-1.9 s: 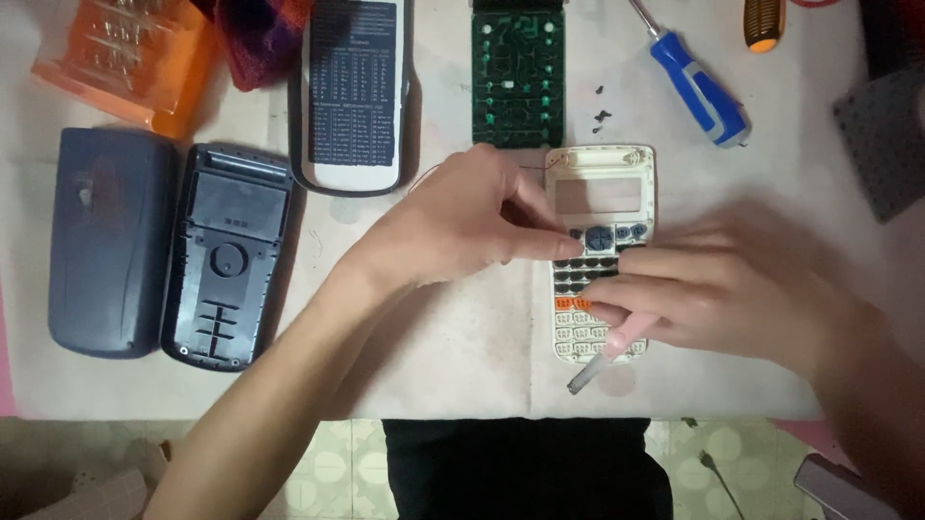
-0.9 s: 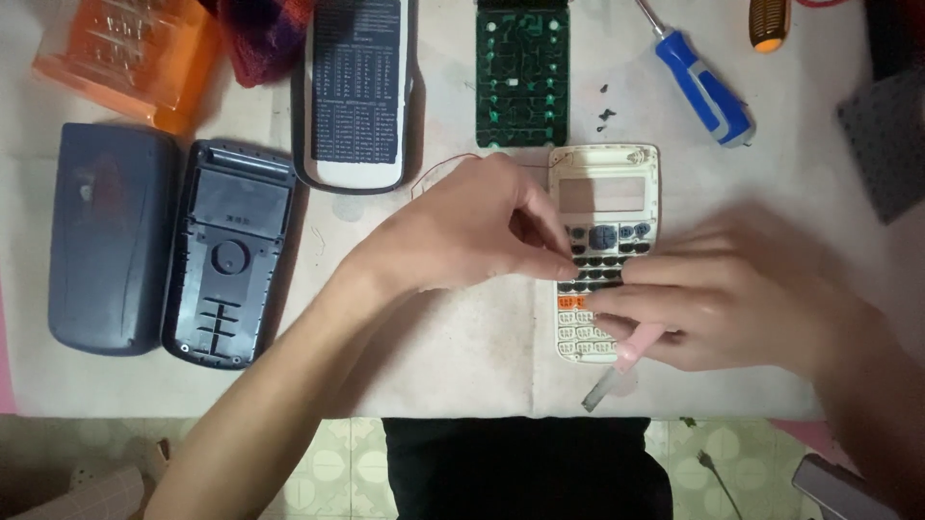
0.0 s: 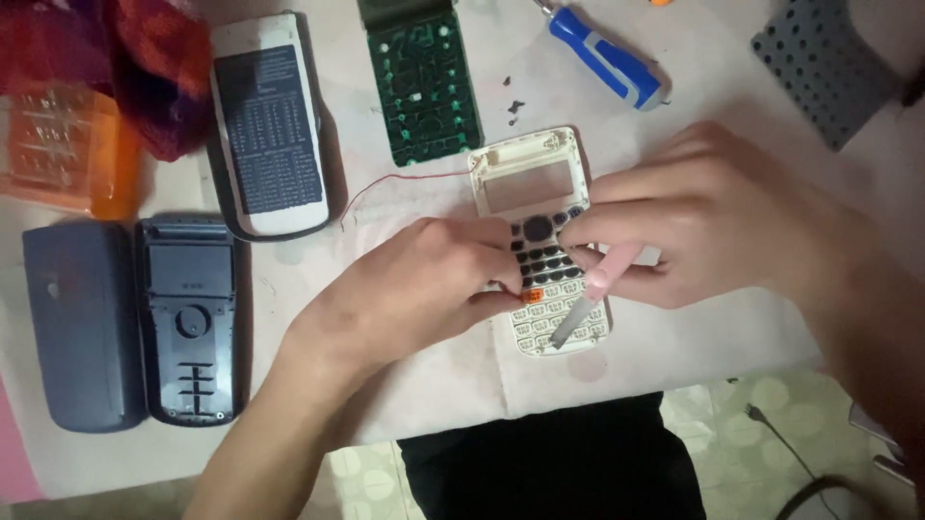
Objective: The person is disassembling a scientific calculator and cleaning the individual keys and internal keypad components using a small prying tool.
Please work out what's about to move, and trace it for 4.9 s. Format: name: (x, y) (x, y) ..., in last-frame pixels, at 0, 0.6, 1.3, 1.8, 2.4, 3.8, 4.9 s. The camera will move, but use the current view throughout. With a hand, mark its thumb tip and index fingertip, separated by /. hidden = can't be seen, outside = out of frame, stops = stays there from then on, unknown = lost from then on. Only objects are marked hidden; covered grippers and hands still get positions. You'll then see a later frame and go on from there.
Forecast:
pink-handled metal prying tool: (597, 285) (597, 281) (629, 200) (638, 178) (697, 192) (533, 213) (529, 220)
orange calculator key: hidden hidden (553, 274) (560, 259) (565, 198) (497, 185) (492, 185)
left hand: (522, 311)/(522, 300) (509, 298)/(502, 302) (541, 290)/(539, 268) (546, 278)/(546, 253) (550, 236)/(546, 163) (490, 194)/(494, 179) (502, 199)/(494, 183)
right hand: (578, 231)/(588, 247) (574, 248)/(586, 248) (572, 294)/(538, 255) (561, 274)/(565, 267) (567, 213)/(577, 180) (556, 220)/(498, 254) (545, 221)/(497, 278)

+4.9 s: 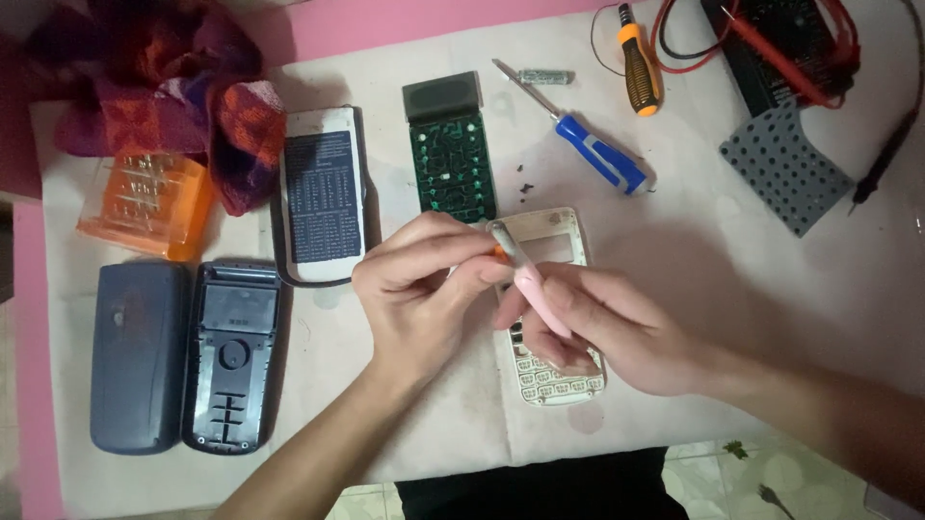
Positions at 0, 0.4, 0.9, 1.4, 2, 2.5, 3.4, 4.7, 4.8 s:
pink-handled metal prying tool: (529, 280) (552, 251) (581, 277) (555, 292) (535, 323) (557, 306) (625, 200) (537, 326) (537, 327)
orange calculator key: (500, 251) (468, 213) (498, 242) (524, 268) (527, 282) (530, 292) (562, 266) (513, 349) (513, 350)
left hand: (507, 263)/(502, 250) (478, 227)/(471, 216) (529, 267)/(529, 267) (520, 262)/(526, 272) (502, 253)/(517, 269) (479, 224)/(485, 230) (553, 304)/(535, 246) (478, 263)/(466, 280) (492, 253)/(449, 279)
right hand: (541, 282)/(501, 327) (575, 253)/(526, 292) (558, 257)/(542, 240) (520, 271)/(536, 258) (520, 295)/(523, 288) (550, 297)/(535, 283) (571, 256)/(576, 262) (523, 350)/(594, 344) (521, 348)/(594, 339)

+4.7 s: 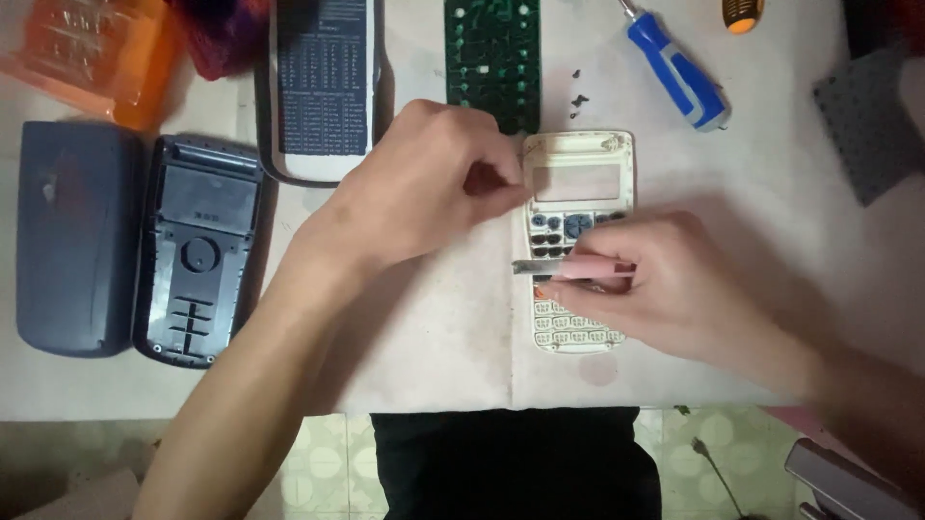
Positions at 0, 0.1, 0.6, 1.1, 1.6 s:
pink-handled metal prying tool: (572, 269) (571, 271) (571, 278) (566, 291) (569, 275)
left hand: (515, 187)/(499, 206) (535, 178)/(479, 201) (514, 180)/(486, 197) (522, 180)/(487, 197) (516, 176)/(493, 194)
right hand: (550, 294)/(639, 296) (547, 292)/(638, 291) (546, 297)/(636, 293) (563, 298)/(628, 308) (544, 299)/(598, 306)

